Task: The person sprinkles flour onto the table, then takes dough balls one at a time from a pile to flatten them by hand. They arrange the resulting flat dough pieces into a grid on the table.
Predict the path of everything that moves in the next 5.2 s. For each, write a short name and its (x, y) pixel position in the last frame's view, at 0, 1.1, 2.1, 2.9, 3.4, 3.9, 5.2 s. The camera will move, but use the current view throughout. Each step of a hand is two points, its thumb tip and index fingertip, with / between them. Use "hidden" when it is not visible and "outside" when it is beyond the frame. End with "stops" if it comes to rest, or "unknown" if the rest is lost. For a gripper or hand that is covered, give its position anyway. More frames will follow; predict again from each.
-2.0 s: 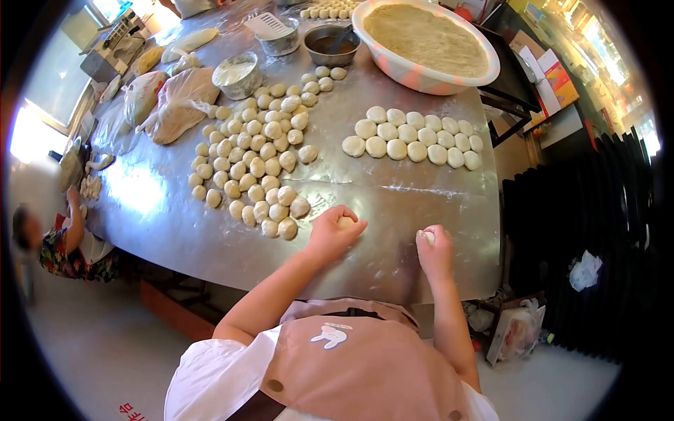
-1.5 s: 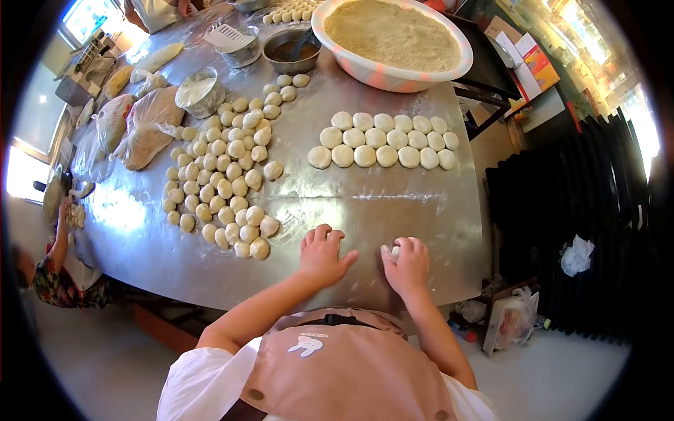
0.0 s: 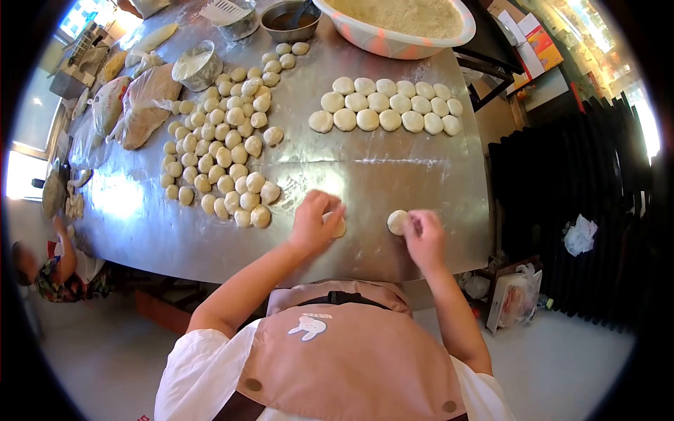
dough ball: (336, 225) (336, 232) hidden (321, 84) (323, 88) (325, 93) (321, 86)
dough ball: (398, 222) (395, 227) (384, 213) (388, 212) (389, 212) (388, 212) (307, 103)
left hand: (342, 211)/(340, 203) (333, 235)/(340, 225) (354, 221)/(355, 198) (325, 83)/(316, 73) (324, 84)/(315, 82) (330, 64)/(312, 58) (310, 102)/(307, 104)
right hand: (402, 222)/(410, 212) (402, 229)/(394, 213) (380, 217)/(392, 200) (386, 212)/(395, 198) (385, 210)/(395, 199) (384, 212)/(395, 198) (377, 157)/(380, 149)

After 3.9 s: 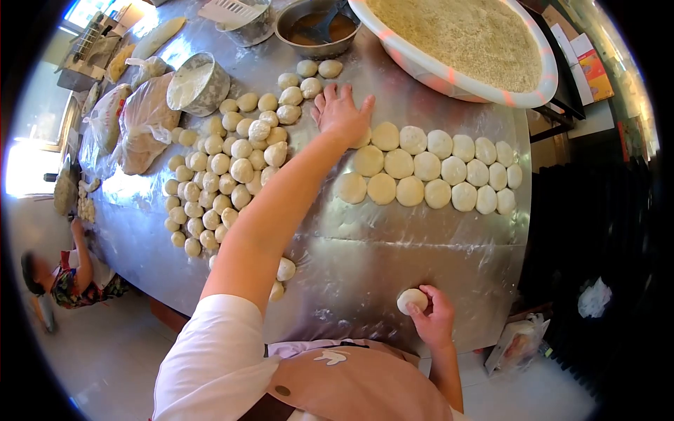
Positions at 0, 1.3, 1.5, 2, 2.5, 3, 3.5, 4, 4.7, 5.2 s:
dough ball: (412, 302) (335, 159) stops
dough ball: (289, 203) (289, 203) (289, 203) (289, 203) (272, 212) (257, 311) hidden hidden hidden (356, 318)
dough ball: (285, 269) (285, 269) (285, 269) (285, 269) (285, 269) (281, 276) (418, 319) (415, 320) (408, 317) (412, 332)
left hand: (370, 100)/(346, 85) (339, 159)/(336, 155) (334, 153)/(322, 140) (307, 165)/(300, 147) (280, 225)/(271, 197) (247, 298)/(260, 297) (365, 312)/(356, 304) (372, 313)/(366, 301) (382, 284)/(374, 253) (349, 314)/(360, 304)
right hand: (407, 304)/(422, 288) (413, 248)/(419, 233) (426, 264)/(431, 251) (430, 273)/(436, 264) (372, 292)/(377, 276) (286, 288)/(279, 263) (415, 317)/(419, 309) (410, 315)/(421, 311) (422, 286)/(445, 271) (417, 333)/(421, 317)

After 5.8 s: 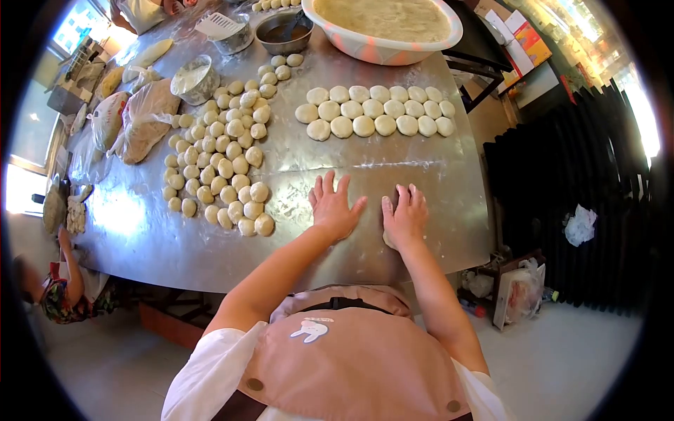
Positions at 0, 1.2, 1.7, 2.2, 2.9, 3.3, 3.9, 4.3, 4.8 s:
dough ball: hidden (343, 219) (345, 218) (416, 152) (421, 143) stops
dough ball: (389, 239) (400, 218) (406, 218) (445, 158) (441, 142) stops
dough ball: (264, 225) (264, 225) (264, 225) (264, 225) (264, 225) (264, 225) (270, 231) (273, 228) (272, 240)
dough ball: (259, 192) (259, 192) (259, 192) (259, 192) (259, 192) (259, 192) (263, 201) (292, 225) (296, 218)
left hand: (363, 199)/(346, 177) (346, 240)/(344, 208) (352, 233)/(344, 202) (418, 161)/(413, 138) (416, 154)/(412, 132) (336, 204)/(326, 179) (275, 242)/(267, 229) (279, 239)/(268, 220) (261, 227)/(275, 227)
right hand: (386, 202)/(402, 188) (398, 246)/(409, 218) (399, 226)/(414, 201) (438, 159)/(457, 148) (435, 152)/(450, 133) (397, 156)/(408, 132) (270, 208)/(263, 189) (316, 208)/(316, 196) (294, 228)/(301, 206)

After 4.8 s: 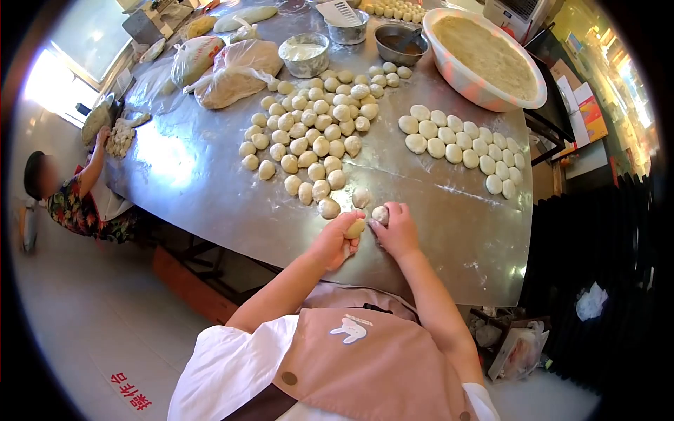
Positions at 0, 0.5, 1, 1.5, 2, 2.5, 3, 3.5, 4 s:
dough ball: (355, 227) (387, 229) (395, 232) (403, 236) (411, 239) (417, 236) (413, 240) (409, 243) (417, 215)
dough ball: (380, 215) (454, 247) (453, 254) (452, 260) (456, 258) (463, 250) (451, 253) (457, 254) (471, 232)
left hand: (351, 211)/(362, 216) (401, 229)/(393, 229) (418, 238)/(413, 232) (428, 217)/(423, 193) (402, 243)/(416, 233) (423, 230)/(422, 221) (435, 222)/(429, 193) (404, 248)/(417, 237) (419, 238)/(410, 203)
right hand: (374, 223)/(386, 206) (461, 231)/(451, 236) (453, 253)/(458, 250) (462, 229)/(478, 220) (456, 265)/(461, 248) (461, 253)/(469, 248) (458, 221)/(476, 211) (455, 260)/(457, 246) (459, 245)/(484, 231)

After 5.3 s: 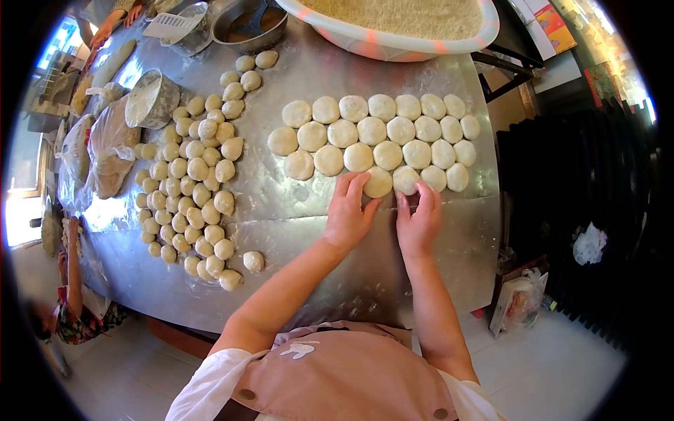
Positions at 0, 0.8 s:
left hand: (378, 200)/(367, 174) (373, 225)/(360, 191)
right hand: (401, 195)/(418, 184) (410, 139)/(428, 122)

